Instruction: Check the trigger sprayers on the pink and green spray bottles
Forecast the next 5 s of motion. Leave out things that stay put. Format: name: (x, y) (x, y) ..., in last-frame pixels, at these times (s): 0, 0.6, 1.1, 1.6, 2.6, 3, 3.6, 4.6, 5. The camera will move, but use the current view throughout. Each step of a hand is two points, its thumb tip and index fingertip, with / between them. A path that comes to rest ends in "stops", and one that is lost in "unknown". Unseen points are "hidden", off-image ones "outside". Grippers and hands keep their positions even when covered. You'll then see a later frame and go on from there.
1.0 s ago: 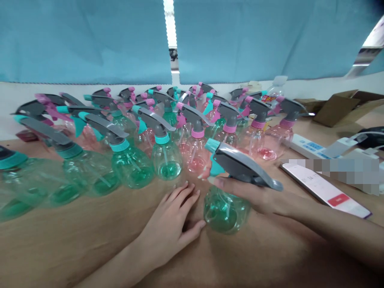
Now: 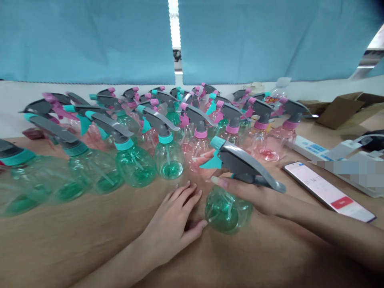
green spray bottle with grey and teal trigger: (229, 196) (229, 196) (230, 197) (231, 197) (218, 205) (146, 258) outside outside outside
green spray bottle with grey and teal trigger: (12, 194) (12, 194) (12, 194) (12, 194) (12, 194) (12, 194) (12, 194) outside outside
left hand: (204, 222)/(203, 193) (204, 223)/(204, 194) (204, 222)/(205, 194) (201, 215)/(203, 195) (217, 246)/(206, 195) outside/(129, 244) outside outside outside
right hand: (212, 180)/(209, 183) (212, 180)/(214, 185) (213, 180)/(215, 190) (217, 182)/(216, 182) (198, 189)/(191, 176) (59, 287)/(68, 240) unknown

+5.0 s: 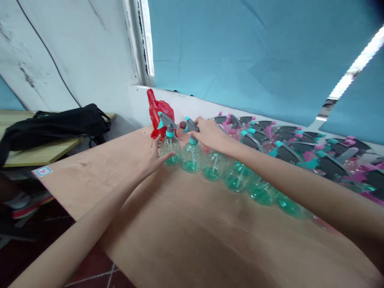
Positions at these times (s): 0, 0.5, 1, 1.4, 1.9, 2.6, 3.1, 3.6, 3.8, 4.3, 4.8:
green spray bottle with grey and teal trigger: (192, 152) (195, 191) (285, 257) outside (377, 273) outside outside outside outside outside outside
left hand: (174, 152)/(163, 136) (192, 214)/(178, 182) outside/(303, 242) outside outside/(374, 247) (340, 279)/(336, 244) (341, 280)/(336, 244) (341, 278)/(337, 244) stops
right hand: (192, 132)/(195, 127) (199, 169)/(198, 161) outside/(363, 272) outside outside outside outside outside outside outside outside

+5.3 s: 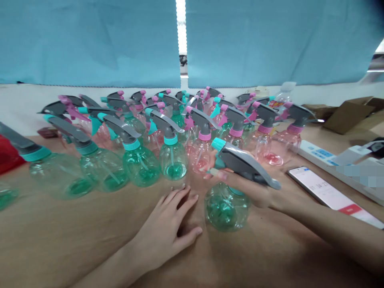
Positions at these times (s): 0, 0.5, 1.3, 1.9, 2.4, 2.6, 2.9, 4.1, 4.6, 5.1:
right hand: (212, 172)/(212, 174) (203, 186)/(200, 175) (209, 183)/(205, 181) (207, 183)/(200, 173) (211, 183)/(195, 164) (214, 183)/(203, 165) (217, 183)/(202, 170) (209, 182)/(202, 173) (208, 180)/(204, 174) (208, 180)/(198, 167)

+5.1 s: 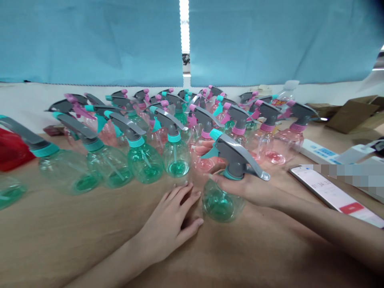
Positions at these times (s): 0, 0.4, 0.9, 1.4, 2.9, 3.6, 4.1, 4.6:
right hand: (211, 176)/(201, 163) (212, 177)/(197, 152) (218, 178)/(210, 174) (220, 178)/(212, 174) (217, 177)/(199, 158) (219, 177)/(212, 175) (222, 175)/(207, 165) (217, 175)/(199, 153)

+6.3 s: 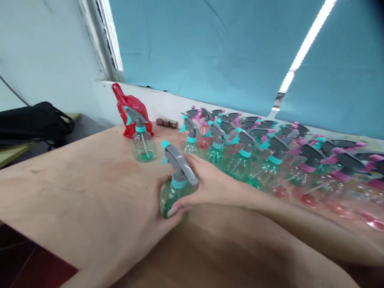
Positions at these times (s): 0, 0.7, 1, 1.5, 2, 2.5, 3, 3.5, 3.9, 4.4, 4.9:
green spray bottle with grey and teal trigger: (176, 194) (163, 151) (165, 149) (166, 146) stops
green spray bottle with grey and teal trigger: (190, 147) (188, 152) (189, 152) (186, 157) (205, 197) (284, 229) (319, 226) (330, 224) (340, 223) (331, 222) (331, 223)
right hand: (172, 211)/(170, 163) (184, 129)/(189, 118) (187, 130)/(189, 119) (184, 132)/(185, 122) (207, 173)/(203, 154) (349, 253)/(314, 188) (359, 201)/(352, 193) unknown

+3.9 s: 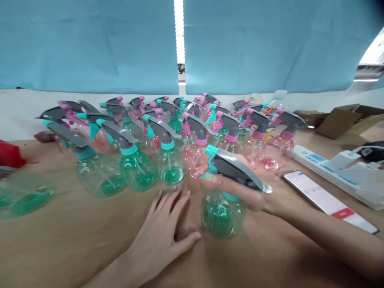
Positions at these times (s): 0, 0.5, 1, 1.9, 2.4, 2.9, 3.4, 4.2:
left hand: (196, 233)/(192, 194) (192, 227)/(191, 197) stops
right hand: (208, 178)/(215, 182) (201, 190)/(193, 171) (202, 192)/(190, 167) (202, 191)/(189, 169) (202, 191)/(200, 189) (208, 185)/(206, 187) unknown

